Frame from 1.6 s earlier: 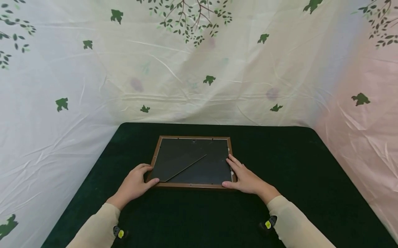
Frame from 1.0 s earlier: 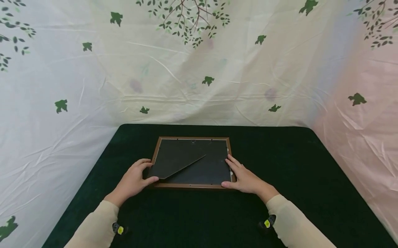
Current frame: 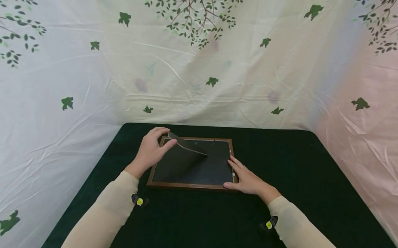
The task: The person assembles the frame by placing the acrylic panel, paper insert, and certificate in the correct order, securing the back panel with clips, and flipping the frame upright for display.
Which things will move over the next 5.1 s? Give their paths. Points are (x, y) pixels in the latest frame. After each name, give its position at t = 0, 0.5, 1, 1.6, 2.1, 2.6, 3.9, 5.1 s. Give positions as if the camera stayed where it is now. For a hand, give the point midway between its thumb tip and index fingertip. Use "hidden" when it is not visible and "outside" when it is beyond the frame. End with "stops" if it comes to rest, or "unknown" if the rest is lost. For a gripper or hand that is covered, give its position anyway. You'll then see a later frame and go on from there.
left hand: (174, 135) (177, 131) (178, 130) (171, 134) (156, 169) (158, 171) (160, 171) (171, 177)
right hand: (227, 171) (221, 164) (185, 135) (185, 133) (187, 134) (188, 133) (186, 132) (185, 143)

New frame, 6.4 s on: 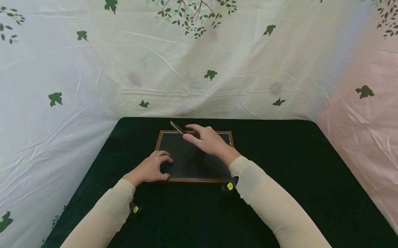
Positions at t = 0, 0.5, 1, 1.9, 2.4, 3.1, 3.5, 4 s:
left hand: (173, 169) (171, 170) (167, 172) (156, 157) (156, 169) (162, 167) (164, 166) (164, 169)
right hand: (186, 131) (184, 133) (181, 137) (165, 158) (203, 170) (209, 174) stops

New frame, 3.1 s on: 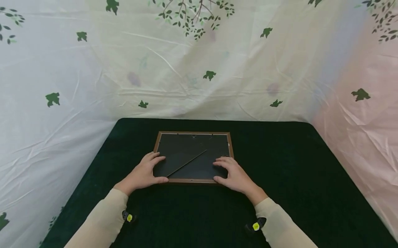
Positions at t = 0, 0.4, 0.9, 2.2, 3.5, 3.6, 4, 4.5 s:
left hand: (167, 168) (169, 167) (169, 170) (170, 157) unknown
right hand: (214, 171) (214, 169) (216, 171) (223, 156) (214, 138) stops

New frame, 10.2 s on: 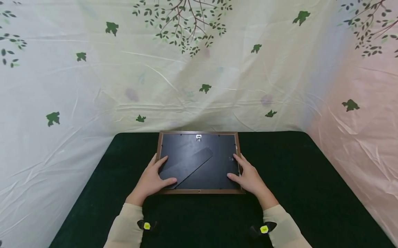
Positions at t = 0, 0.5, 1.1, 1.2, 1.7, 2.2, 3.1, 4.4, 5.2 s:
wooden picture frame: (199, 162) (207, 157) (214, 144) (215, 142) (216, 136) (218, 138) (218, 139) (220, 145) (227, 137)
left hand: (172, 167) (178, 167) (184, 156) (184, 153) (186, 147) (189, 149) (189, 152) (196, 172) (194, 163)
right hand: (231, 163) (240, 155) (247, 137) (248, 134) (249, 130) (251, 132) (255, 125) (260, 130) (262, 139)

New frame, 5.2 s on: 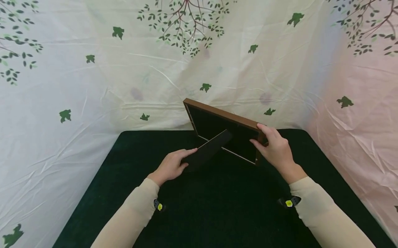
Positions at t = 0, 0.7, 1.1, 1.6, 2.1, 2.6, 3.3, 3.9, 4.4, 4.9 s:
wooden picture frame: (224, 132) (221, 138) (220, 139) (220, 139) (220, 139) (219, 140) (219, 144) (218, 150) stops
left hand: (193, 157) (188, 160) (188, 157) (212, 128) (220, 130) (219, 126) (223, 128) (206, 140) (215, 153) (215, 154)
right hand: (256, 134) (245, 153) (250, 154) (249, 157) (248, 158) (234, 161) (207, 168) (224, 145) (214, 125) (210, 122)

